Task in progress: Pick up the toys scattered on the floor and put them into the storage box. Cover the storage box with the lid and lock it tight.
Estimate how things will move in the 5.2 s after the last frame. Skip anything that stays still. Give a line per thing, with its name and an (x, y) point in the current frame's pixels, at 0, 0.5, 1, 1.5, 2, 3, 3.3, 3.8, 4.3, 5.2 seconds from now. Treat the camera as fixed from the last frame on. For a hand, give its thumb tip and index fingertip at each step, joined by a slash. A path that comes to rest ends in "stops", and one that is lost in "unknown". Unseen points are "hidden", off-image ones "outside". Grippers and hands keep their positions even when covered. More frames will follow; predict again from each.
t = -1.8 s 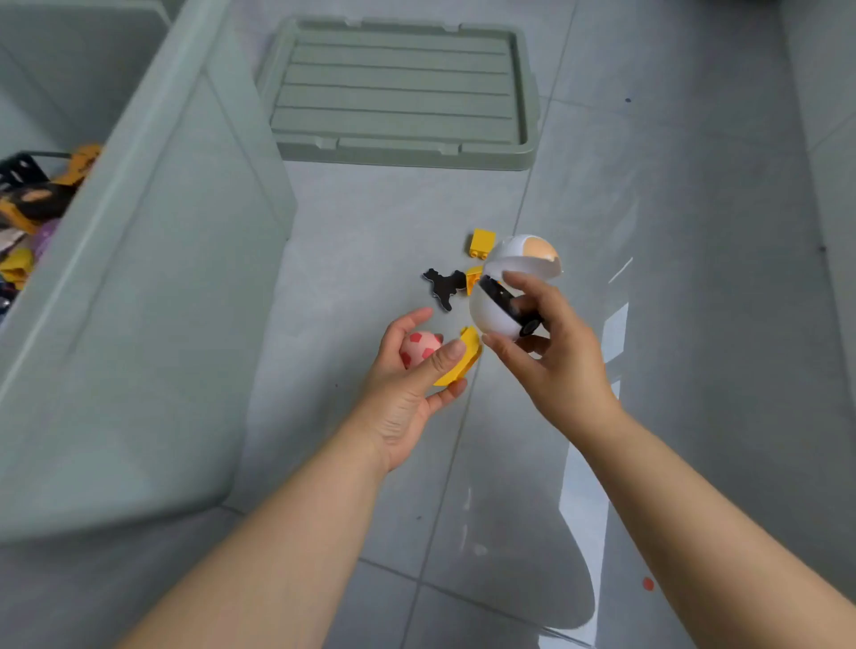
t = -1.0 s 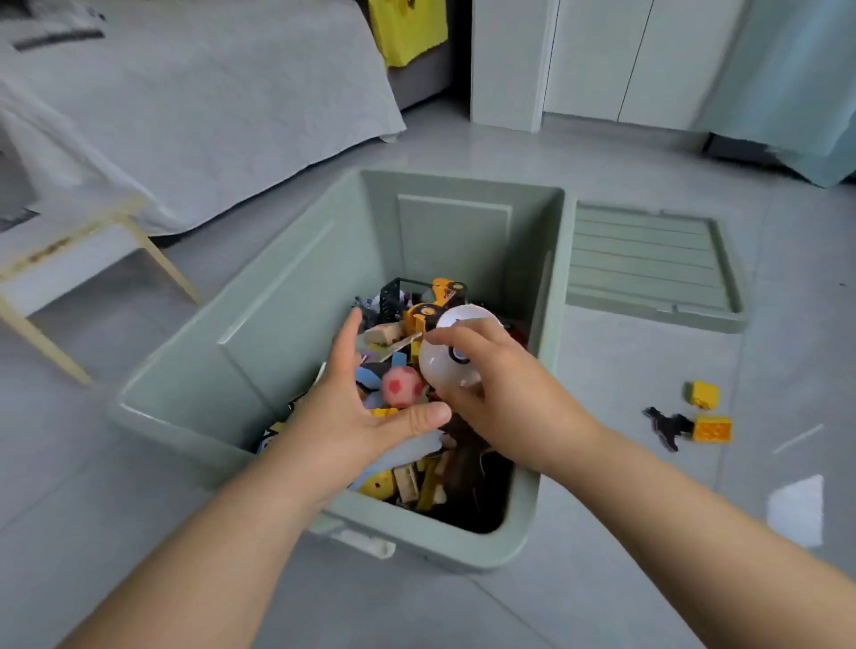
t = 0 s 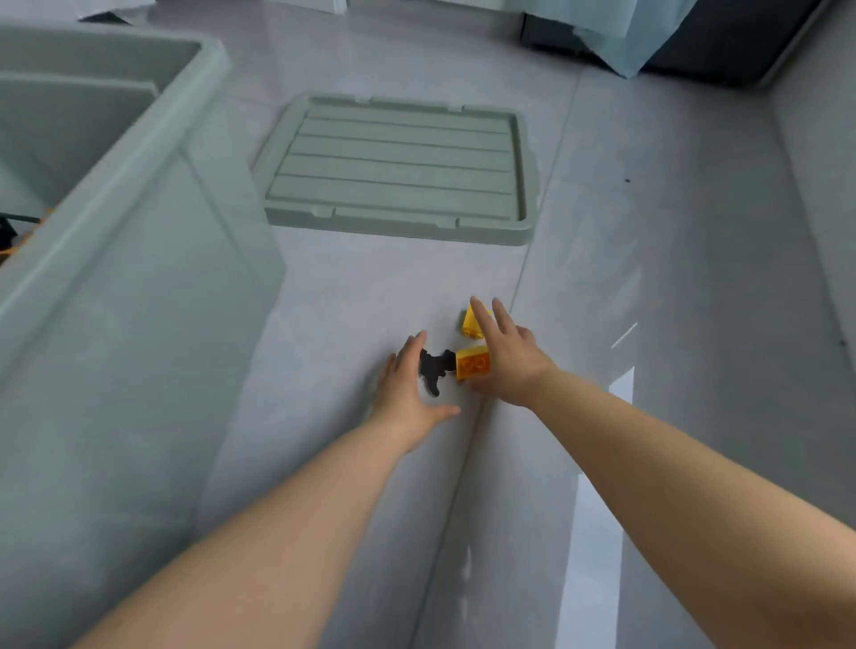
small yellow building block: (472, 322) (487, 345) (497, 413) outside outside stops
orange-yellow building block: (472, 363) (471, 369) (503, 418) outside outside stops
flat black-backed animal puzzle piece: (435, 368) (436, 371) (415, 410) hidden hidden hidden hidden hidden hidden hidden
small blue and green puzzle piece: hidden hidden (442, 388) (431, 387) (431, 387) (431, 387) (439, 386) (426, 250) hidden hidden
left hand: (463, 408)/(423, 332) (443, 391)/(420, 340) (399, 397)/(437, 414) outside outside (423, 424)/(419, 386) (449, 393)/(421, 365) (440, 262)/(429, 255) outside unknown
right hand: (468, 377)/(475, 295) (453, 374)/(459, 340) (490, 427)/(486, 406) outside outside (473, 433)/(473, 405) (535, 373)/(526, 356) (486, 287)/(489, 257) (466, 255)/(474, 232) unknown

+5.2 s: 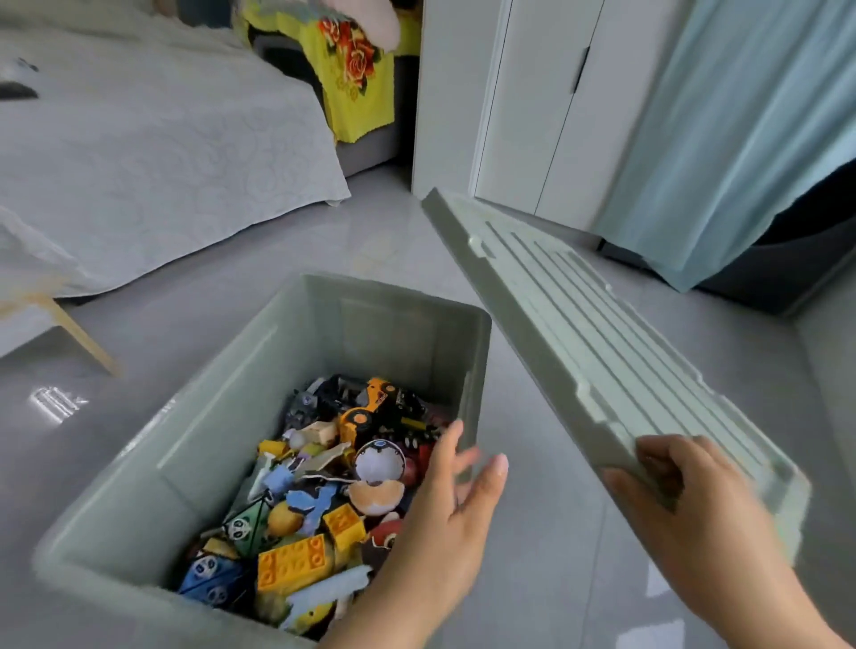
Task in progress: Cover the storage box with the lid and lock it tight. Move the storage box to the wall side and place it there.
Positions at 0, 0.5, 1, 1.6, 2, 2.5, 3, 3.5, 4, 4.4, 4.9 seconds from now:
green plastic storage box: (294, 455) (294, 455) (294, 455) (294, 455) (294, 455) (294, 455) (294, 455) (294, 455) (294, 455) (294, 455) (329, 630)
green ribbed box lid: (615, 361) (348, 445) (261, 471) (304, 435) (312, 431) (325, 420) (329, 424) (312, 432) (333, 426) (331, 425) (340, 423)
left hand: (509, 449)/(468, 400) (237, 447)/(221, 375) (106, 458)/(120, 441) (162, 422)/(147, 411) (175, 406)/(162, 415) (175, 396)/(167, 407) (163, 410)/(153, 428) (163, 422)/(156, 437) (160, 423)/(146, 426) (162, 423)/(151, 426) (173, 429)/(165, 438)
right hand: (602, 469)/(627, 438) outside/(176, 558) (397, 623)/(476, 596) (438, 543)/(460, 521) (439, 527)/(479, 496) (454, 411)/(475, 379) outside (243, 635)/outside outside outside outside

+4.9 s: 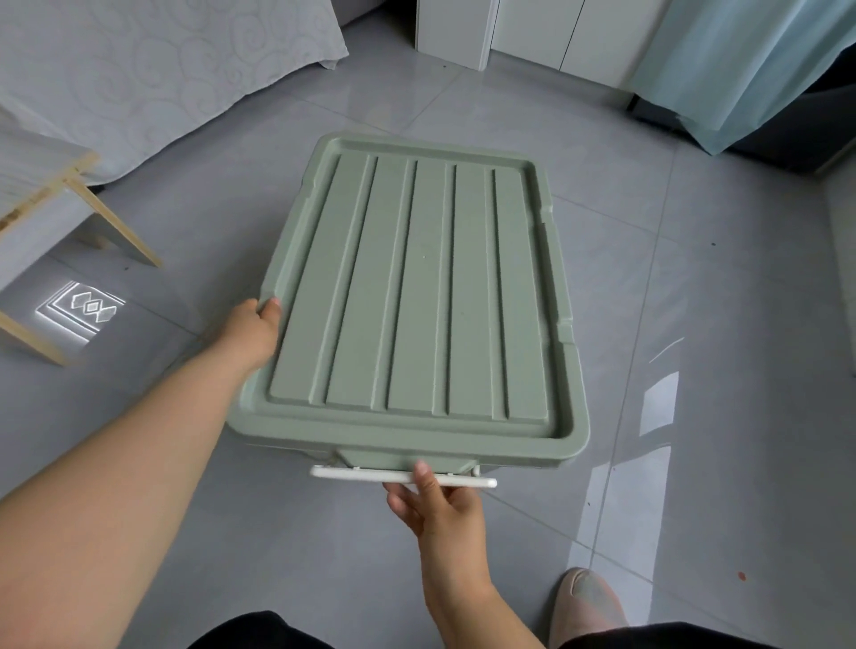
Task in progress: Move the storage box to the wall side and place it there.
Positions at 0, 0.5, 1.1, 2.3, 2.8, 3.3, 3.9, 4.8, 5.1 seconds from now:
green plastic storage box: (408, 458) (501, 367) (518, 371) (577, 359) stops
green ribbed box lid: (415, 288) (506, 301) (530, 323) (554, 326) (535, 335) (529, 332) (559, 331) (560, 337) (557, 329)
left hand: (272, 296)/(259, 308) (424, 370)/(429, 392) (605, 468)/(613, 478) (396, 276)/(378, 245) unknown
right hand: (415, 465)/(406, 468) (603, 402)/(652, 403) (726, 385)/(731, 360) (749, 395)/(780, 373) (753, 392)/(782, 369) (753, 393)/(783, 368) (753, 396)/(777, 375) (752, 401)/(775, 378) (749, 394)/(775, 367)

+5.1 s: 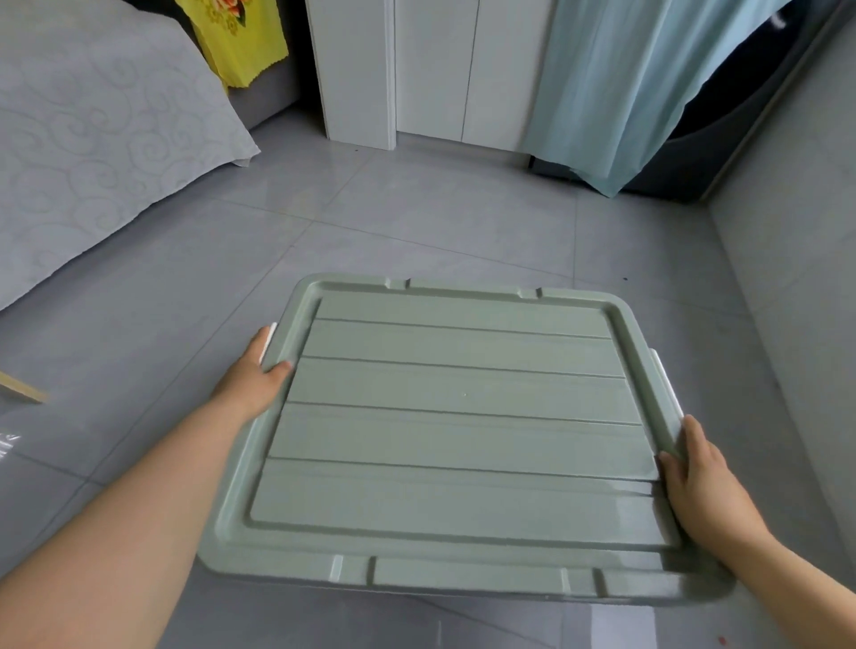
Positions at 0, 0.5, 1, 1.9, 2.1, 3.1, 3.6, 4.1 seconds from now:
green plastic storage box: (461, 468) (461, 468) (491, 439) (688, 363) (721, 350) (825, 527) outside outside
green ribbed box lid: (461, 415) (441, 424) (481, 395) (664, 371) (699, 366) outside outside outside
right hand: (662, 453)/(681, 417) (668, 452)/(693, 414) (684, 465)/(694, 464) unknown

